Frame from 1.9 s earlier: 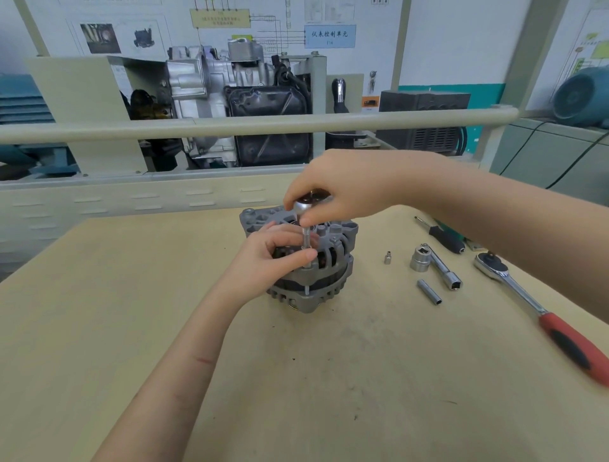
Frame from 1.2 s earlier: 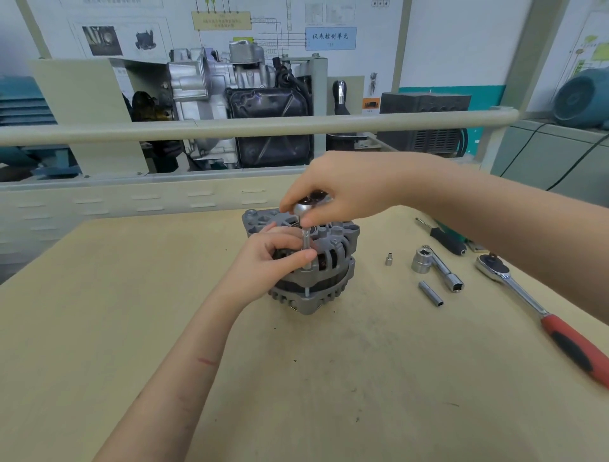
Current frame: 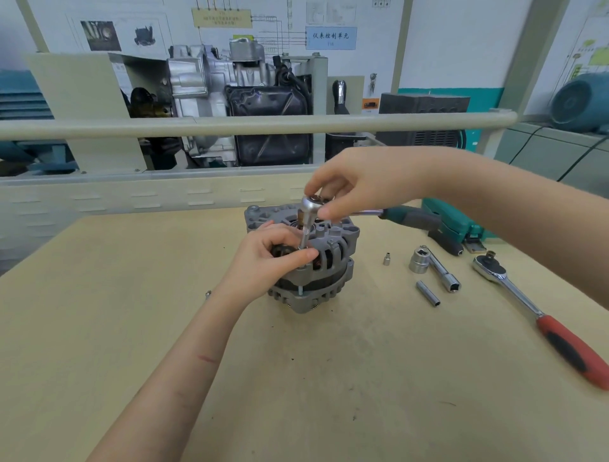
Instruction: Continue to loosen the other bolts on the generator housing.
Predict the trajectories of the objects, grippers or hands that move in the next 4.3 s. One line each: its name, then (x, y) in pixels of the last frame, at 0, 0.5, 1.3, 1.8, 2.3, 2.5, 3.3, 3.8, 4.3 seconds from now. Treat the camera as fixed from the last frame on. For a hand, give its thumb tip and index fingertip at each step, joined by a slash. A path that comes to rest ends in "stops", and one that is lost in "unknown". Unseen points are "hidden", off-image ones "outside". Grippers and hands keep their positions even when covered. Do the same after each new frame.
green-handled ratchet wrench with socket extension: (362, 212) (305, 200) (302, 199) (362, 200) (360, 222) (306, 200) (363, 228) (301, 203) (299, 201)
left hand: (316, 256)/(310, 257) (309, 254)/(317, 248) (305, 254)/(314, 248) (307, 256)/(308, 252) (307, 257)/(310, 255) (313, 254)/(321, 247) (310, 256)/(301, 260) (313, 254)/(316, 250) (307, 255)/(304, 253)
right hand: (310, 213)/(296, 198) (306, 209)/(272, 205) (296, 209)/(289, 205) (286, 214)/(306, 200) (284, 218)/(320, 207) (292, 215)/(292, 214) (281, 219)/(321, 211) (292, 214)/(296, 208) (286, 218)/(295, 208)

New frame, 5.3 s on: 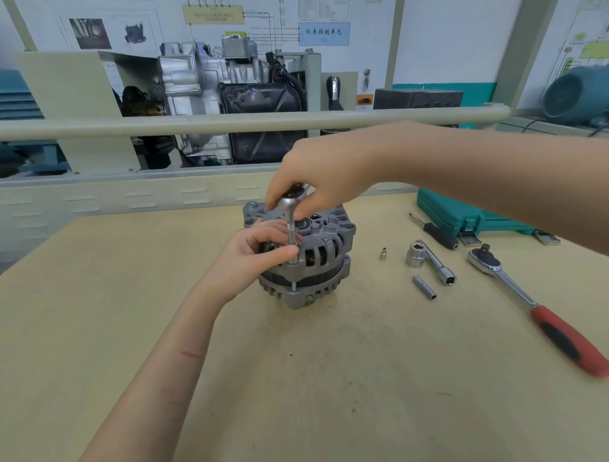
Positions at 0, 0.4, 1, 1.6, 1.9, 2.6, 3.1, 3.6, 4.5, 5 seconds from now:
green-handled ratchet wrench with socket extension: (295, 198) (292, 199) (296, 197) (288, 196) (287, 199) (281, 197) (290, 198) (352, 200) (359, 196) (353, 200)
left hand: (298, 252)/(299, 252) (307, 249)/(299, 253) (303, 252)/(306, 252) (305, 234)/(273, 261) (296, 234)/(273, 258) (299, 242)/(265, 259) (306, 247)/(268, 257) (302, 235)/(269, 255) (299, 242)/(274, 264) (301, 238)/(275, 258)
right hand: (285, 214)/(260, 206) (278, 215)/(271, 205) (270, 213)/(269, 205) (269, 209)/(248, 210) (289, 202)/(264, 197) (283, 204)/(279, 201) (279, 210)/(309, 194) (275, 214)/(309, 193) (266, 213)/(306, 189) (273, 214)/(309, 189)

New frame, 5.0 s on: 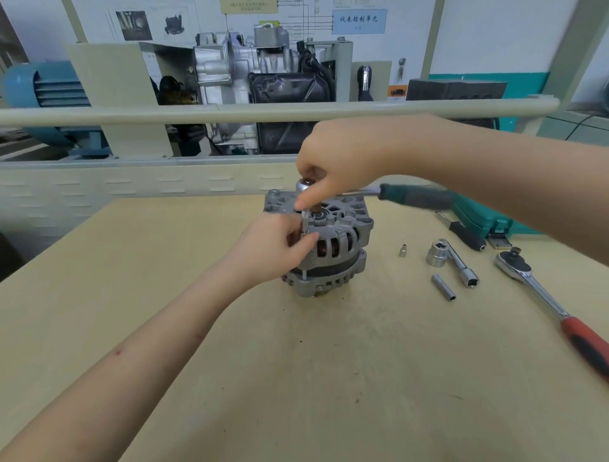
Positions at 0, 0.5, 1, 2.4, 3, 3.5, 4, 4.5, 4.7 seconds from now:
green-handled ratchet wrench with socket extension: (369, 191) (310, 186) (309, 186) (340, 203) (302, 182) (322, 187) (313, 190) (364, 213) (310, 187)
left hand: (316, 227)/(288, 245) (320, 230)/(291, 242) (322, 232)/(290, 245) (277, 217)/(283, 216) (309, 232)/(309, 236) (322, 235)/(313, 240) stops
right hand: (289, 202)/(326, 179) (301, 201)/(315, 189) (299, 199)/(323, 187) (275, 192)/(293, 183) (282, 193)/(280, 181) (320, 192)/(291, 175) (300, 194)/(296, 187) (289, 196)/(311, 185) (304, 196)/(289, 190)

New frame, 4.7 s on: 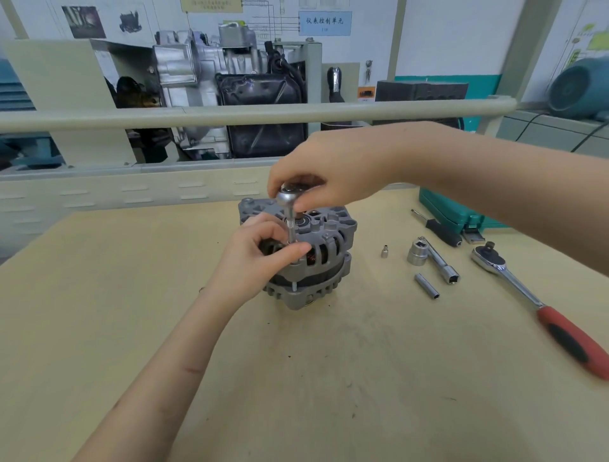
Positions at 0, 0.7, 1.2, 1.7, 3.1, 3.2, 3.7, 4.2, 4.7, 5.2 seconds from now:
green-handled ratchet wrench with socket extension: (292, 194) (295, 194) (375, 207) (291, 195) (345, 197) (345, 198) (343, 201) (360, 206) (357, 206) (354, 200)
left hand: (308, 246)/(295, 251) (303, 251)/(310, 244) (309, 251)/(300, 253) (298, 262)/(307, 244) (286, 268)/(293, 252) (291, 267)/(295, 247) (320, 271)/(297, 225) (323, 268)/(297, 225) stops
right hand: (286, 204)/(270, 199) (284, 208)/(271, 200) (270, 209)/(288, 198) (278, 205)/(258, 200) (340, 194)/(329, 176) (341, 195)/(331, 178) (340, 192)/(324, 180) (361, 182)/(343, 196) (359, 182)/(342, 192) (331, 190)/(331, 188)

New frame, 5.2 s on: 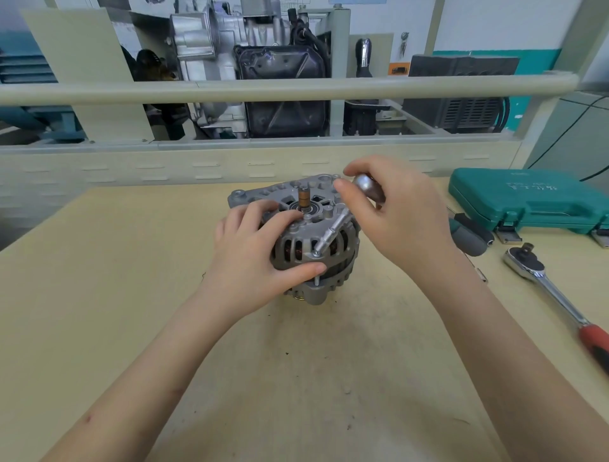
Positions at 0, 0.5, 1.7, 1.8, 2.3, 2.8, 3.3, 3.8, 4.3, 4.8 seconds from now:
green-handled ratchet wrench with socket extension: (366, 188) (395, 170) (421, 179) (414, 188) (402, 234) (399, 230) (408, 181) (329, 183) (330, 191) (322, 187)
grey metal generator (alternator): (305, 238) (305, 239) (308, 238) (308, 238) (311, 242) (312, 249) stops
left hand: (326, 265)/(304, 212) (312, 254)/(285, 185) (264, 191)/(288, 200) (274, 190)/(294, 199) (255, 209)/(261, 203) (281, 207)/(261, 188) (270, 220)/(259, 200) (271, 221)/(264, 201) (289, 199)/(293, 184) (306, 239)/(304, 246)
right hand: (339, 175)/(341, 173) (364, 158)/(364, 161) (408, 157)/(401, 155) (404, 167)/(396, 160) (373, 212)/(362, 211) (366, 226)/(349, 221) (374, 176)/(379, 186) (299, 179)/(316, 185) (292, 194)/(313, 196) (269, 192)/(294, 200)

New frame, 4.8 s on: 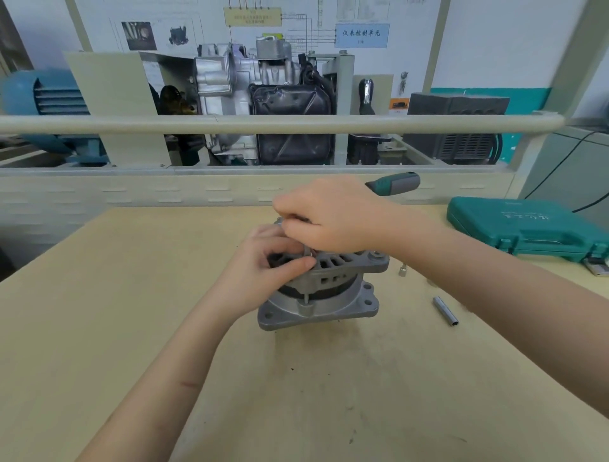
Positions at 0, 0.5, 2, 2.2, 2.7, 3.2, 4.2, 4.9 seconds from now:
green-handled ratchet wrench with socket extension: (328, 214) (385, 222) (300, 209) (366, 222) (369, 210) (302, 209) stops
left hand: (313, 260)/(311, 267) (315, 264)/(311, 262) (307, 262)/(308, 258) (309, 264)/(305, 264) (310, 262)/(305, 262) (310, 262)/(306, 259) (314, 262)/(300, 263) (313, 263)/(314, 254)
right hand: (282, 218)/(304, 225) (292, 225)/(325, 220) (291, 227)/(302, 211) (277, 227)/(328, 205) (281, 227)/(326, 208) (290, 227)/(304, 212) (289, 224)/(318, 213) (292, 222)/(297, 217)

